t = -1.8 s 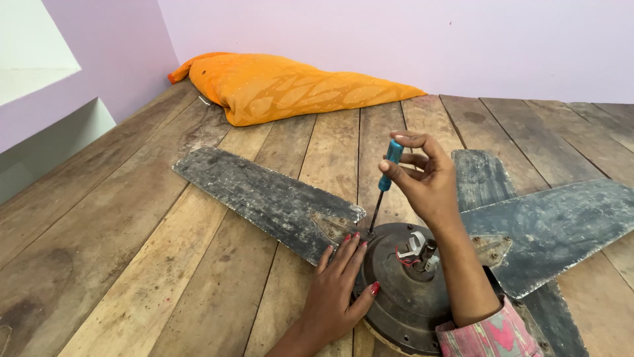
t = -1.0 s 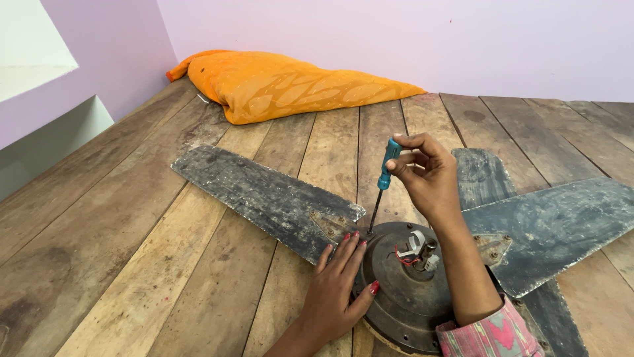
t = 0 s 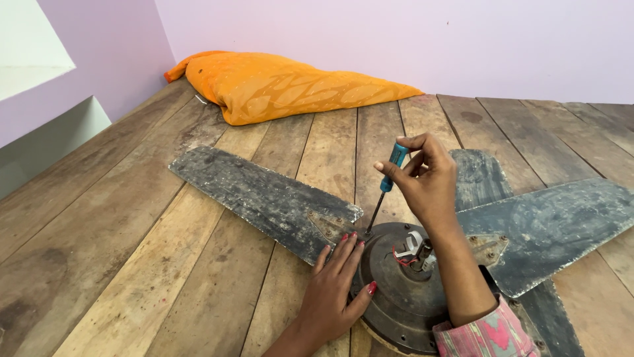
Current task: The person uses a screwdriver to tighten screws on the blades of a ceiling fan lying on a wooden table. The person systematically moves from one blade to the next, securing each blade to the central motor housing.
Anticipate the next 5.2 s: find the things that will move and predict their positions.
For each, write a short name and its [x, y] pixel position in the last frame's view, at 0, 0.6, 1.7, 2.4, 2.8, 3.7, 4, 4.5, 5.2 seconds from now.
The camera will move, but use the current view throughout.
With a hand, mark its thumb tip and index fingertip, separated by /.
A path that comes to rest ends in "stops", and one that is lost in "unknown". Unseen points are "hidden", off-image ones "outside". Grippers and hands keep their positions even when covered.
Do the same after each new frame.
right hand: [379, 163]/[400, 154] [387, 159]/[388, 141] [383, 164]/[391, 145] [380, 161]/[393, 142] [391, 155]/[388, 136] [383, 160]/[391, 141] [382, 160]/[395, 142] [387, 157]/[388, 136] [382, 169]/[383, 136]

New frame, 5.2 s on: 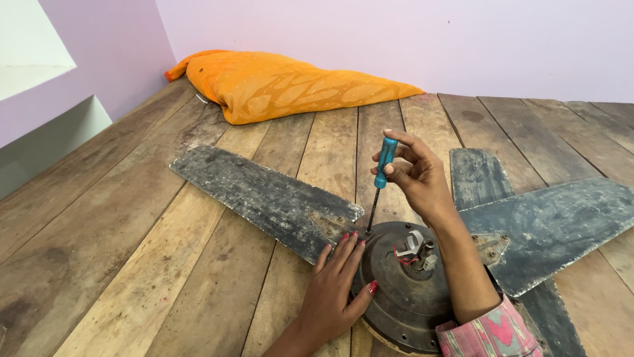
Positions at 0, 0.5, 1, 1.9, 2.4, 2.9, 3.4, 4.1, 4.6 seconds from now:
right hand: [383, 168]/[384, 135] [378, 170]/[389, 136] [375, 169]/[389, 138] [390, 155]/[398, 131] [386, 161]/[393, 132] [377, 165]/[391, 137] [376, 166]/[401, 143] [385, 156]/[398, 133] [391, 152]/[398, 131]

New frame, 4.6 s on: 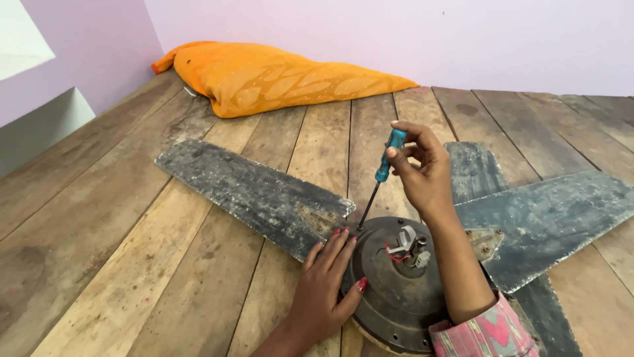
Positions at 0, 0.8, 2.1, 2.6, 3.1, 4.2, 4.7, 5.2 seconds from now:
teal-handled screwdriver: [382, 174] [381, 175] [368, 175] [369, 175] [371, 175] [375, 171] [369, 175] [369, 177]
right hand: [385, 147]/[392, 126] [383, 152]/[390, 128] [364, 168]/[370, 127] [363, 169]/[372, 125] [363, 167]/[377, 128] [372, 158]/[384, 124] [371, 165]/[371, 130] [367, 166]/[373, 138]

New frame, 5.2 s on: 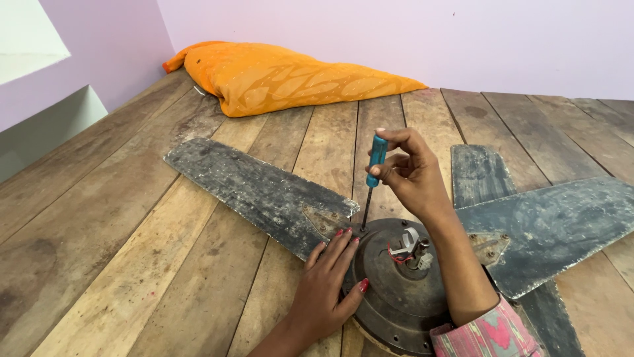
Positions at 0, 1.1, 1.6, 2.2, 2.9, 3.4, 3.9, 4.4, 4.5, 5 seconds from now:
right hand: [371, 168]/[377, 141] [382, 157]/[384, 133] [378, 162]/[383, 131] [373, 164]/[382, 140] [371, 160]/[395, 141] [378, 157]/[395, 133] [381, 161]/[382, 140] [382, 162]/[390, 141] [376, 163]/[384, 144] [378, 160]/[394, 140]

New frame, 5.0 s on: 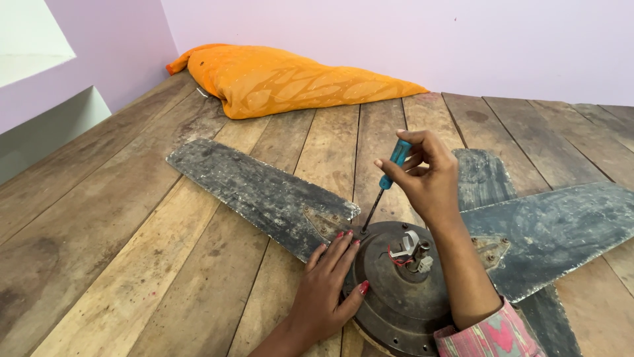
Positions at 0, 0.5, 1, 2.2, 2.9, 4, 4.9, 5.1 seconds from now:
teal-handled screwdriver: [386, 181] [389, 177] [390, 176] [382, 182] [381, 179] [397, 171] outside outside
right hand: [380, 161]/[396, 141] [397, 156]/[403, 131] [398, 154]/[403, 128] [371, 174]/[395, 139] [380, 174]/[391, 134] [399, 160]/[425, 125] outside/[480, 344] outside

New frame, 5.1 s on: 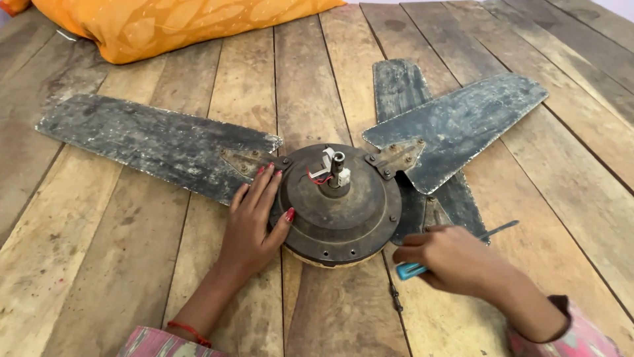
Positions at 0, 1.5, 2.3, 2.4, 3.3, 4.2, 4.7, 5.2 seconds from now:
teal-handled screwdriver: [446, 255] [428, 284] [426, 277] [425, 275] [465, 151] [317, 149] [312, 140] [298, 135]
right hand: [420, 275]/[397, 263] [415, 296]/[388, 292] [397, 300]/[387, 282] [399, 296]/[389, 277] [446, 132]/[457, 136] [313, 140]/[320, 140] [305, 131]/[327, 96] [295, 140]/[299, 92]

